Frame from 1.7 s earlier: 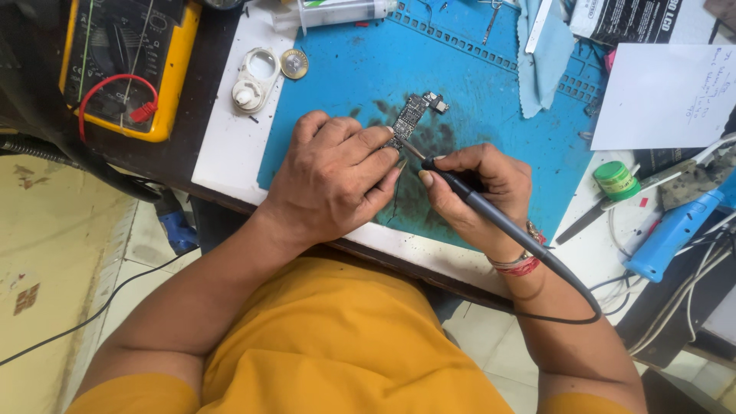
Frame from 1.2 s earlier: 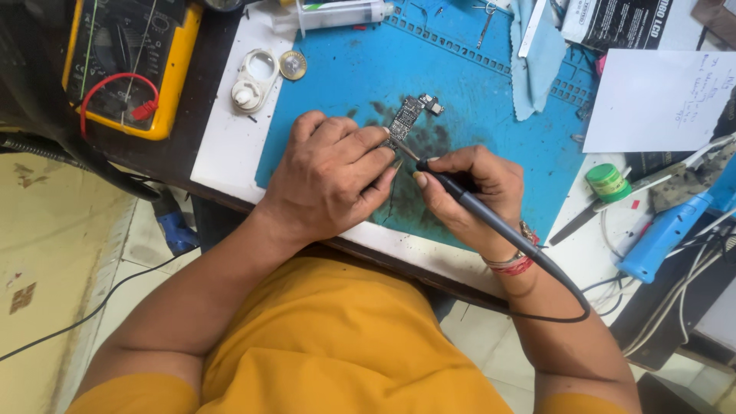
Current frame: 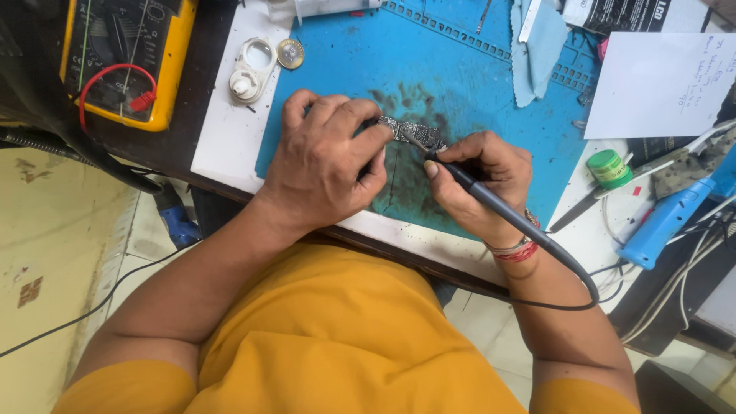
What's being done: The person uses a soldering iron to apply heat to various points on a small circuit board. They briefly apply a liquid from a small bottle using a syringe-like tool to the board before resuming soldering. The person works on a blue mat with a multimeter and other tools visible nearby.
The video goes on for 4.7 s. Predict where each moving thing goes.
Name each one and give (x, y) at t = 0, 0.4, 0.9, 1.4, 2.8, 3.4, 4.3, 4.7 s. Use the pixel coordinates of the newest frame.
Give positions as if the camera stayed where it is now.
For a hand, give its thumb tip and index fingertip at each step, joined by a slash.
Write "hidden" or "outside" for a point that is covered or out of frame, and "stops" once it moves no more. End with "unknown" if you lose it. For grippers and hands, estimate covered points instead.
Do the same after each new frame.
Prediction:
small circuit board: (409, 132) (408, 132) (408, 133) (407, 133) (408, 132) (412, 117) stops

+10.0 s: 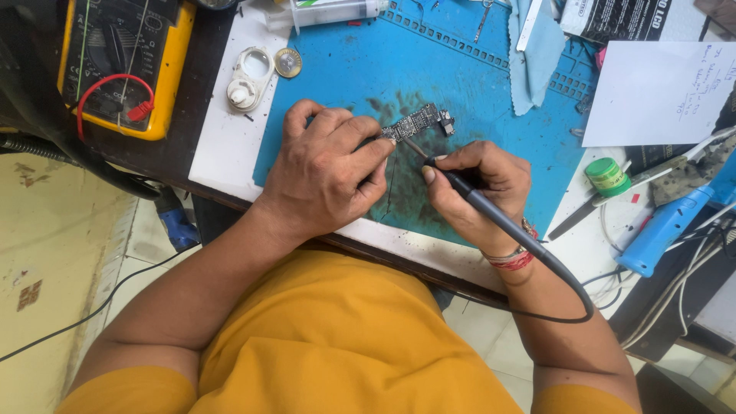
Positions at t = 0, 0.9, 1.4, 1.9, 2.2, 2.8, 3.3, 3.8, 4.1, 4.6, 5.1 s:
soldering iron: (484, 206) (485, 206) (486, 208) (485, 210) (490, 211) (488, 232) (474, 243) (471, 242) stops
small circuit board: (410, 124) (410, 124) (411, 125) (410, 126) (410, 126) (411, 130) (418, 137) stops
right hand: (431, 169)/(445, 167) (431, 170)/(446, 168) (433, 171)/(447, 170) (432, 172)/(447, 172) (436, 169)/(452, 170) (445, 190)/(459, 185) (435, 190)/(451, 195) (433, 191)/(450, 195) stops

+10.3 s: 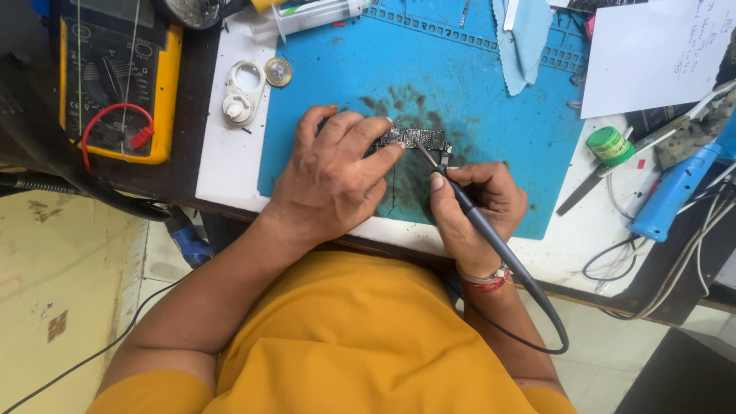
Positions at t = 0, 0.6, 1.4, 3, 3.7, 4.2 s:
soldering iron: (480, 223) (483, 216) (485, 186) stops
clear plastic syringe: (313, 16) (313, 16) (316, 21) (388, 70) stops
left hand: (383, 174)/(397, 146) (380, 171)/(395, 142) (308, 44)/(302, 5) (404, 84)/(389, 64) (404, 73)/(390, 57) (401, 73)/(389, 59)
right hand: (440, 174)/(455, 174) (447, 168)/(462, 167) (555, 153)/(563, 150) outside (488, 103)/(491, 66) (482, 108)/(488, 70)

